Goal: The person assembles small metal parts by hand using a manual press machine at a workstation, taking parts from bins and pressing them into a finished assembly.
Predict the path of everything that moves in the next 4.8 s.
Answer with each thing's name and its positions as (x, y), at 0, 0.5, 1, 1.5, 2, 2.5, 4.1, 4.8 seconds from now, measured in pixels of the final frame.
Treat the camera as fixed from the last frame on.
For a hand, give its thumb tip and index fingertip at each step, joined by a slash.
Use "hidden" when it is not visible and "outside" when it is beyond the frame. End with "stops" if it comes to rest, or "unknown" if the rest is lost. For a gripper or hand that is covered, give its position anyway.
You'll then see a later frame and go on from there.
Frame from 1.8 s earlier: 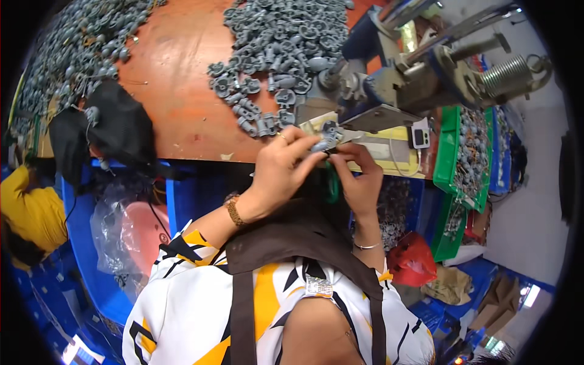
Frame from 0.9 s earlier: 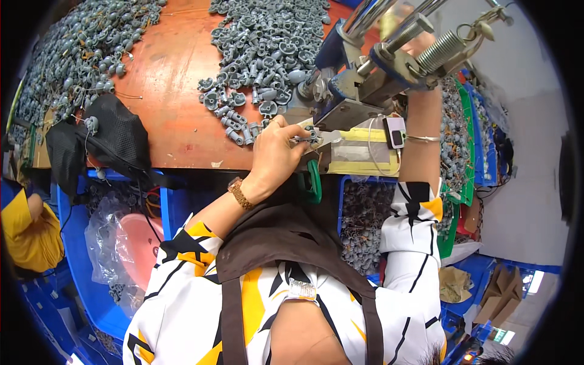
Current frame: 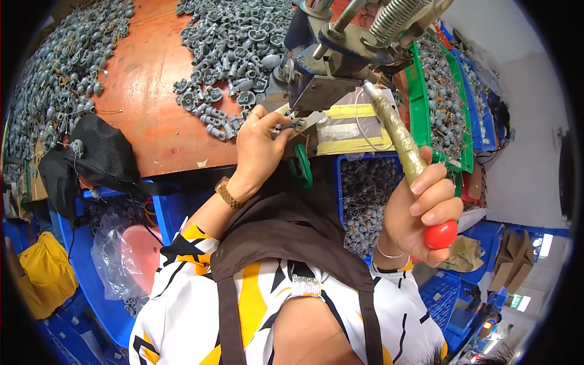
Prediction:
press lever with red ball knob: (406, 153) (403, 156) (441, 114) (385, 50) (338, 14) stops
thin wire with grey ball: hidden hidden hidden hidden (462, 118) (500, 102) hidden (292, 164)
left hand: (290, 131)/(286, 123) (288, 131)/(285, 121) (275, 153)/(268, 155) (45, 68)/(42, 55) (185, 84)/(180, 77) (173, 85)/(171, 80) (361, 149)/(369, 134) (217, 114)/(218, 104)
right hand: (449, 266)/(430, 219) (457, 258)/(424, 214) (480, 134)/(476, 115) (401, 139)/(401, 136) (462, 116)/(464, 114) (514, 88)/(507, 89) (374, 150)/(356, 146) (315, 176)/(317, 178)

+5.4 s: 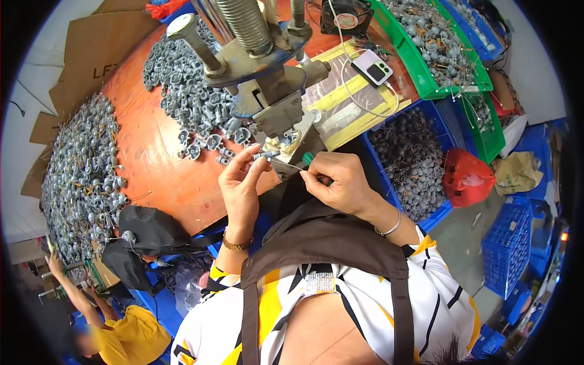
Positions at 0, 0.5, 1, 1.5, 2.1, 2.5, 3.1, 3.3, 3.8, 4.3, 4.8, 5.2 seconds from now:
press lever with red ball knob: (267, 20) (267, 20) (267, 20) (267, 20) (267, 20) (267, 20) (392, 160) (373, 148) (274, 22) stops
thin wire with grey ball: (290, 165) (298, 171) (296, 170) (303, 140) (290, 143) (298, 146) (293, 146) (295, 151) (300, 169) hidden hidden hidden
grey plastic housing piece: (266, 156) (277, 160) (282, 168) (291, 134) (284, 142) (287, 136) (282, 137) (281, 139) (249, 173) hidden hidden hidden
grey plastic cover piece: hidden hidden hidden (229, 141) (268, 147) (280, 140) (276, 140) (276, 141) (245, 173) hidden hidden hidden
grey plastic shell: hidden hidden hidden hidden hidden hidden hidden hidden hidden hidden (186, 148) (271, 146)
thin wire with grey ball: hidden hidden hidden hidden hidden hidden hidden hidden hidden hidden (474, 25) (396, 140)
left hand: (267, 162)/(260, 147) (265, 162)/(268, 156) (272, 166)/(278, 160) (231, 169)/(231, 151) (273, 156)/(266, 146) (284, 147)/(279, 139) (283, 145)/(276, 137) (277, 149)/(268, 139) (194, 178)/(210, 175) (183, 149)/(176, 144) (190, 152)/(182, 142) (280, 149)/(272, 139)
right hand: (307, 172)/(321, 176) (308, 180)/(321, 184) (302, 175)/(308, 175) (313, 145)/(311, 145) (288, 151)/(292, 140) (316, 113)/(321, 112) (368, 178)/(382, 164) (360, 207)/(382, 181) (416, 41)/(416, 40) (438, 46)/(432, 52) (488, 25)/(481, 18) (418, 101)/(402, 106)

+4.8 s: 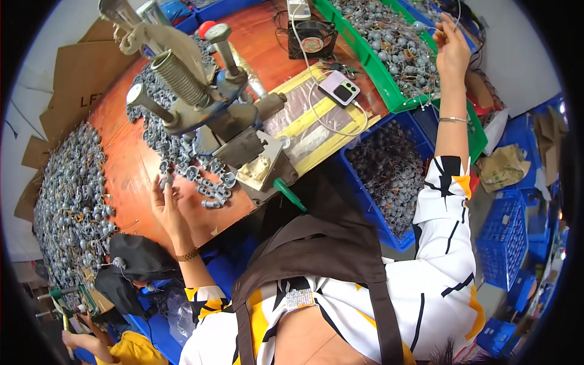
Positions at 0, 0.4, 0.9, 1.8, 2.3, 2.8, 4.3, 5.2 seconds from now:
press lever with red ball knob: (239, 64) (239, 64) (239, 64) hidden hidden hidden hidden (326, 160)
grey plastic shell: (166, 181) (240, 175) (249, 169) (252, 168) (252, 168) (252, 168) (260, 167) (255, 167)
thin wire with grey ball: (434, 26) (360, 156) (339, 185) (303, 193) (272, 194) (277, 200) (264, 177) (263, 174)
grey plastic housing piece: hidden hidden hidden (192, 194) (250, 188) (263, 198) (257, 171) (253, 170)
left hand: (171, 184)/(163, 175) (252, 176)/(243, 168) (245, 173)/(239, 159) (189, 194)/(189, 191) (244, 193)/(243, 183) (261, 203)/(259, 192) (258, 175)/(252, 167) (250, 181)/(242, 178)
right hand: (449, 23)/(441, 17) (378, 114)/(364, 122) (365, 167)/(363, 179) (311, 196)/(314, 203) (285, 200)/(296, 204) (286, 202)/(292, 207) (275, 170)/(279, 165) (349, 192)/(355, 168)

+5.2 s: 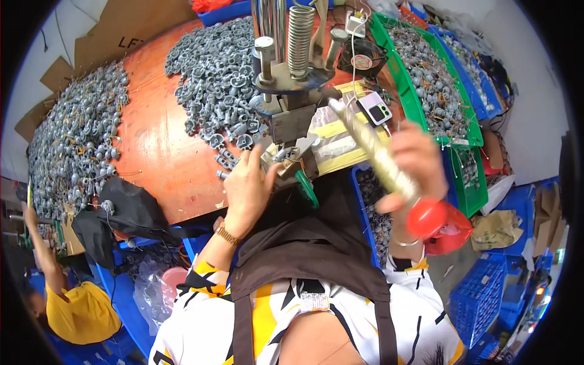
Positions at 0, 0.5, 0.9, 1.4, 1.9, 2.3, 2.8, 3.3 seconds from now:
press lever with red ball knob: (379, 155) (299, 38) stops
grey plastic shell: (285, 153) (124, 98) hidden hidden hidden hidden hidden hidden
thin wire with grey ball: (290, 162) (152, 126) hidden hidden hidden hidden hidden hidden
grey plastic housing piece: (282, 155) (121, 97) hidden hidden hidden hidden hidden hidden
grey plastic shell: hidden hidden hidden (194, 132) (184, 135) (181, 134) (289, 152) (290, 154)
thin wire with grey ball: hidden hidden hidden (444, 108) (479, 94) (451, 101) (368, 173) (338, 205)
left hand: (276, 165)/(268, 160) (103, 126)/(112, 110) (182, 132)/(174, 122) (202, 133)/(194, 126) (193, 133)/(183, 124) (195, 136)/(184, 127) (297, 160)/(289, 144) (216, 148)/(212, 136)
right hand: (385, 191)/(392, 174) (395, 123)/(391, 122) (431, 89)/(433, 87) (451, 97)/(445, 105) (491, 84)/(487, 94) (465, 95)/(457, 82) (405, 158)/(400, 167) (359, 203)/(357, 207)

